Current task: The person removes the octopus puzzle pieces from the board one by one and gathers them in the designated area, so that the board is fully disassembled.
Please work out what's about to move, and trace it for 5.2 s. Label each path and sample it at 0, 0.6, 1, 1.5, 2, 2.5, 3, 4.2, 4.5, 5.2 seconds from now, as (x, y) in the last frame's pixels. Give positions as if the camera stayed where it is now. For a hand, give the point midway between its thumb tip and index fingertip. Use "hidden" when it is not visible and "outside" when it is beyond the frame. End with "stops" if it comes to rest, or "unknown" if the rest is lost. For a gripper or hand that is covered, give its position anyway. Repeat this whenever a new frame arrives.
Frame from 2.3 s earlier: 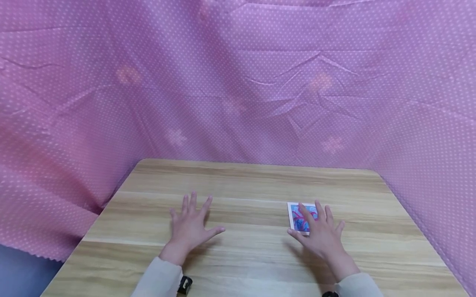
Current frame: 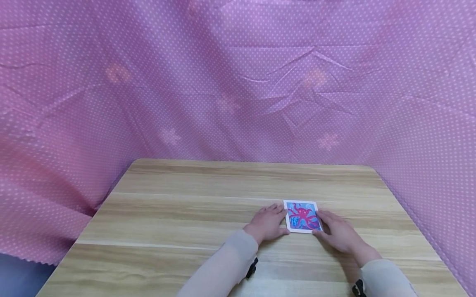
white octopus puzzle board: (303, 217) (297, 218) (283, 220) (266, 227) (256, 235) (252, 241) stops
blue corner puzzle piece with pink tentacle tip: (292, 207) (292, 207) (292, 207) (292, 207) (292, 207) (292, 207) (292, 207) (292, 207) (292, 207) (235, 227)
left hand: (286, 220) (278, 222) (265, 225) (247, 232) (237, 239) (233, 245) (232, 249) (240, 254) (240, 254) unknown
right hand: (311, 220) (305, 222) (291, 226) (275, 232) (265, 240) (262, 247) (262, 251) (242, 227) (238, 228) (236, 231)

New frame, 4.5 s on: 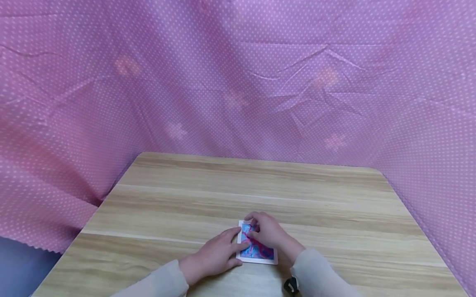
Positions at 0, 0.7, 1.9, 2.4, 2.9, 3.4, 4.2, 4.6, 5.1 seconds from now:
blue corner puzzle piece with pink tentacle tip: (246, 229) (246, 229) (248, 228) (261, 223) (286, 225) (290, 230) stops
right hand: (243, 226) (241, 229) (244, 225) (258, 218) (283, 221) (289, 226) (279, 223) (262, 224) (251, 228)

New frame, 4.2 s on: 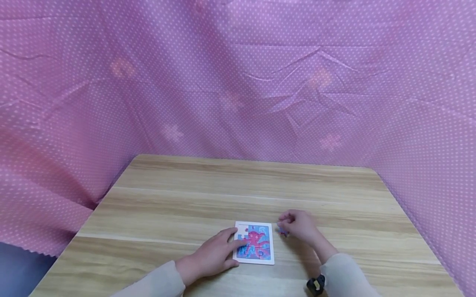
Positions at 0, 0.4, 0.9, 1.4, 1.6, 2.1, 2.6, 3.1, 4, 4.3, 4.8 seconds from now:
blue edge puzzle piece with pink tabs: (254, 230) (254, 230) (254, 230) (252, 231) (252, 231) (255, 228) (253, 229) (262, 221) (300, 229) stops
left hand: (242, 252) (248, 253) (251, 256) stops
right hand: (275, 222) (258, 223) (248, 228) (245, 232) (245, 232) (246, 231) (249, 227) (259, 218) (297, 227) (299, 227) (301, 227)

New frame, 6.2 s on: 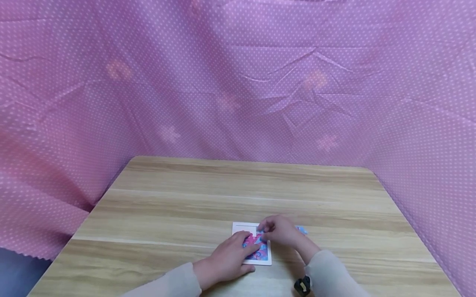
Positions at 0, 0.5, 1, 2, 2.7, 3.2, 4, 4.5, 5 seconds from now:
light blue corner puzzle piece: (261, 233) (262, 233) (262, 230) (283, 223) (312, 227) (317, 232) stops
right hand: (256, 233) (256, 236) (257, 231) (281, 221) (309, 226) (315, 228) (307, 227) (273, 229) (249, 235)

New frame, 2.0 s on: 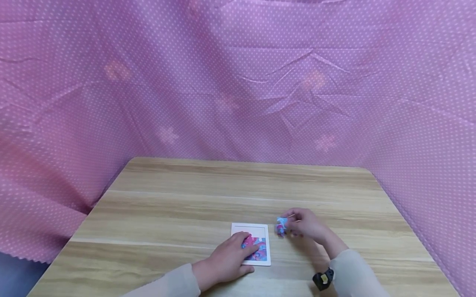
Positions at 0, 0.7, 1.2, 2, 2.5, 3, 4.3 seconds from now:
light blue corner puzzle piece: (282, 224) (311, 228) (316, 232) stops
right hand: (280, 221) (308, 226) (313, 228) (306, 227) (272, 230) (248, 236) (242, 240)

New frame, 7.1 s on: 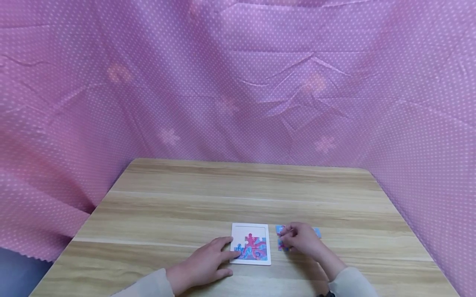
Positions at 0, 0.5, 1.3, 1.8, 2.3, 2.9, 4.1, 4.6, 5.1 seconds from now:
pink octopus face puzzle piece: (251, 242) (251, 242) (251, 245) (251, 244) (258, 240) (284, 241) (299, 246) hidden hidden
left hand: (234, 262) (240, 262) (244, 270) stops
right hand: (278, 237) (255, 236) (247, 242) (249, 239) (256, 235) (282, 236) (300, 244) (283, 240) (261, 238)

